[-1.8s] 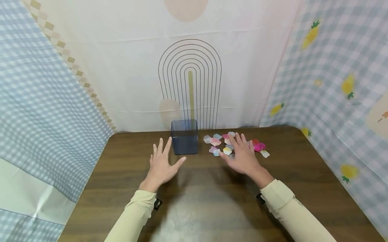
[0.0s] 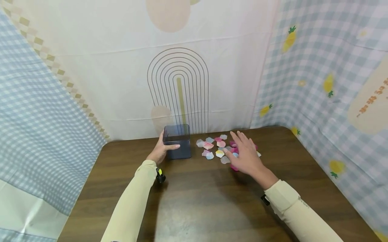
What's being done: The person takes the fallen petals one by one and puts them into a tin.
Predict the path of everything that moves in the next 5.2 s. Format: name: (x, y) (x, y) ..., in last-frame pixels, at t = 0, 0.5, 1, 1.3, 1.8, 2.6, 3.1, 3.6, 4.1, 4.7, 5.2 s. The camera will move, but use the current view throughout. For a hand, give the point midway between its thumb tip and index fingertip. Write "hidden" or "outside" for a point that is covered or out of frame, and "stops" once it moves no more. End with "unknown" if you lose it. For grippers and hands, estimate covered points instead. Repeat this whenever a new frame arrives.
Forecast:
lavender petal: (206, 153) (206, 153) (206, 153) (206, 153) (206, 153) (206, 152) (206, 151) (205, 140) (201, 137) (182, 132) (176, 138)
left hand: (173, 137) (175, 139) (174, 143) (174, 145) (176, 146) stops

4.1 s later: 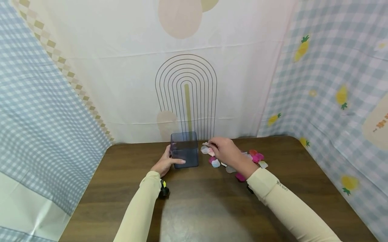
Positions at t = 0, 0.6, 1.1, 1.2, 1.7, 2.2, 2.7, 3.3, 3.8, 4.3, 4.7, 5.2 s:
lavender petal: (206, 144) (187, 138) (180, 144) (180, 144) (180, 142) (186, 149) (192, 156) stops
right hand: (209, 146) (190, 140) (183, 145) (183, 145) (184, 144) (183, 144) (182, 143) (204, 138) (225, 153) (220, 165) (217, 165) (217, 168)

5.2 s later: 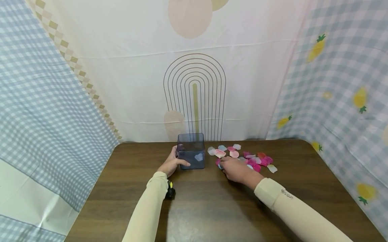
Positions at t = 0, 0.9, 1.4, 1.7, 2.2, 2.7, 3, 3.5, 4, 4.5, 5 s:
light blue petal: (221, 166) (220, 156) (215, 156) (212, 149) (208, 146) (193, 141) (188, 141) (188, 143) (188, 146) (189, 159) (189, 159)
right hand: (224, 170) (224, 163) (219, 157) (216, 150) (210, 145) (196, 141) (191, 139) (191, 142) (190, 142) (190, 142) (194, 136)

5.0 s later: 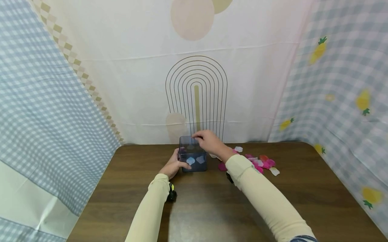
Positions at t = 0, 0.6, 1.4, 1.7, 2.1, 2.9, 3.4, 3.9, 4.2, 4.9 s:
magenta petal: (222, 167) (222, 167) (221, 168) (219, 165) (219, 160) (217, 151) (206, 147) (191, 142) stops
right hand: (196, 138) (225, 151) (222, 172) (224, 170) (223, 167) (218, 153) (208, 148) (191, 143) stops

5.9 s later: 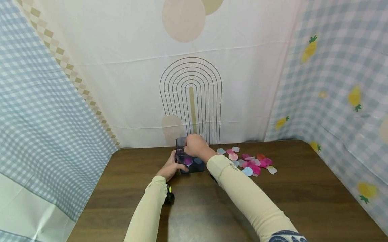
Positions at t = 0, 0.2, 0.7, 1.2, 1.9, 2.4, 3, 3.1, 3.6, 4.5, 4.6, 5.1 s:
magenta petal: hidden hidden hidden (249, 182) (249, 181) (241, 170) (232, 159) (227, 154) (206, 146) (187, 142) (187, 142) (186, 148)
right hand: (187, 148) (186, 148) (193, 139) (238, 149) (247, 182) (250, 182) (236, 166) (229, 161) (208, 148) (188, 143) (187, 144) (187, 146)

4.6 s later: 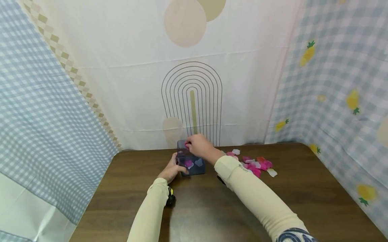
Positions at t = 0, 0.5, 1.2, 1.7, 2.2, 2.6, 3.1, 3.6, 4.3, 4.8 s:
magenta petal: (187, 145) (187, 150) (187, 159) stops
grayish white petal: (236, 177) (236, 177) (236, 177) (236, 177) (236, 177) (236, 177) (232, 175) (231, 168) (224, 155) (212, 147)
right hand: (187, 146) (187, 148) (188, 148) (188, 145) (228, 152) (239, 164) (237, 182) (235, 176) (229, 158) (218, 151)

